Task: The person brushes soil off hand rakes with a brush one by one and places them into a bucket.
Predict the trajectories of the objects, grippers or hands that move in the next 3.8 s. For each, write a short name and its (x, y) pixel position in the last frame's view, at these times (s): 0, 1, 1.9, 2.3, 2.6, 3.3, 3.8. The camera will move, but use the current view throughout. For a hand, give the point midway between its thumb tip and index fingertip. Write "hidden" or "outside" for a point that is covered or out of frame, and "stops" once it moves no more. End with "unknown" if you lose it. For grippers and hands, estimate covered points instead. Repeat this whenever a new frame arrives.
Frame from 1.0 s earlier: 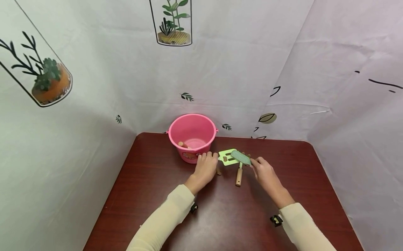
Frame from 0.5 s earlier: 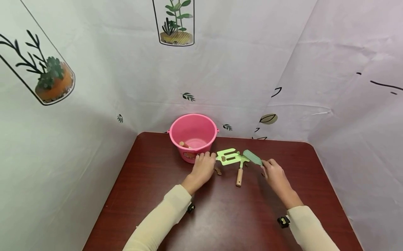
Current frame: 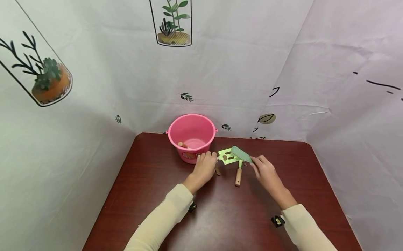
pale green cleaning brush: (246, 158) (238, 161) (257, 159) (249, 158) (238, 161) (239, 161) (242, 161)
right hand: (250, 162) (242, 165) (261, 164) (253, 163) (242, 165) (243, 166) (246, 165)

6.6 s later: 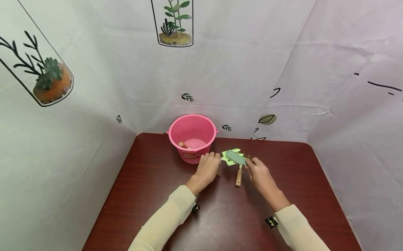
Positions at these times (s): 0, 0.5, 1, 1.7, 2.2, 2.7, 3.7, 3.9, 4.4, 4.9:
pale green cleaning brush: (241, 160) (244, 159) (254, 156) (238, 162) (242, 161) (254, 158) (237, 161) (239, 161) (246, 160) (254, 157)
right hand: (244, 164) (248, 164) (258, 161) (242, 167) (246, 166) (259, 163) (242, 165) (245, 165) (251, 163) (258, 162)

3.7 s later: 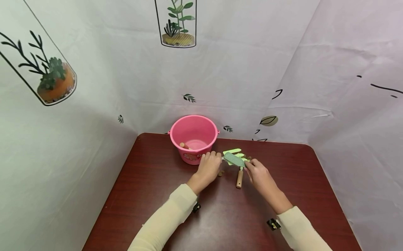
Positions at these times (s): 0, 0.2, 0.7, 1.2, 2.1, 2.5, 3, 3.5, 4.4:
pale green cleaning brush: (239, 162) (241, 162) (247, 161) (256, 158) (240, 161) (248, 160) (257, 160) (243, 158) (254, 159)
right hand: (244, 166) (246, 166) (252, 165) (260, 163) (244, 166) (252, 164) (261, 164) (248, 163) (258, 164)

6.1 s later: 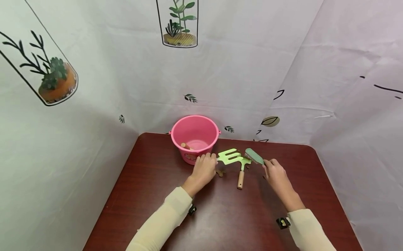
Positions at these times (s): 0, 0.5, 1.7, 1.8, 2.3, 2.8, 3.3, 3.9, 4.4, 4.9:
pale green cleaning brush: (259, 160) (261, 158) (248, 158) (246, 158) (238, 158) (245, 156) (255, 153) (244, 156) (246, 157) (255, 154)
right hand: (263, 165) (265, 163) (254, 164) (251, 165) (243, 163) (250, 161) (259, 158) (249, 161) (251, 162) (259, 159)

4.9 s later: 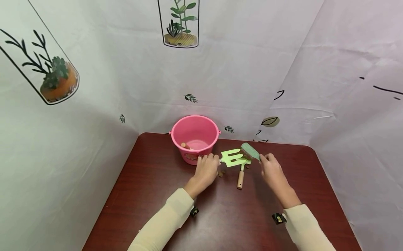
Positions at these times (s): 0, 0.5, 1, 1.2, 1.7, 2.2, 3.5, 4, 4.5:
pale green cleaning brush: (255, 154) (243, 158) (252, 154) (256, 153) (261, 155) (263, 159) (268, 162) (269, 162) (271, 163)
green three-pronged hand fork with wooden handle: (224, 159) (225, 158) (223, 158) (221, 157) (212, 145) (193, 133) (192, 147) stops
left hand: (215, 164) (217, 163) (214, 163) (212, 162) (202, 153) (186, 140) (190, 142) (192, 144) (188, 144)
right hand: (259, 159) (248, 163) (256, 160) (261, 158) (266, 161) (269, 165) (274, 169) (276, 169) (278, 170)

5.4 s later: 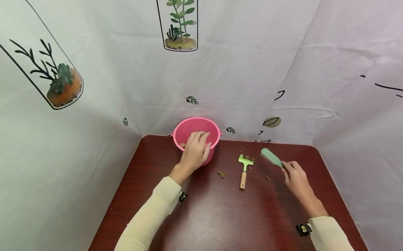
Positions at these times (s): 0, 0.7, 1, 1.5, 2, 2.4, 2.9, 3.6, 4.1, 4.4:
pale green cleaning brush: (276, 160) (276, 163) (274, 163) (273, 165) (270, 165) (271, 167) stops
small green hand rake with wooden handle: (244, 172) (244, 172) (244, 172) (245, 172) (245, 171) (245, 171) (239, 171) (237, 170) (233, 167) (230, 164)
left hand: (207, 139) (232, 163) (237, 169) (242, 176) (244, 179) (242, 181) (233, 178) (230, 175) (227, 170) (224, 168)
right hand: (282, 167) (282, 170) (281, 170) (279, 172) (277, 172) (277, 174) stops

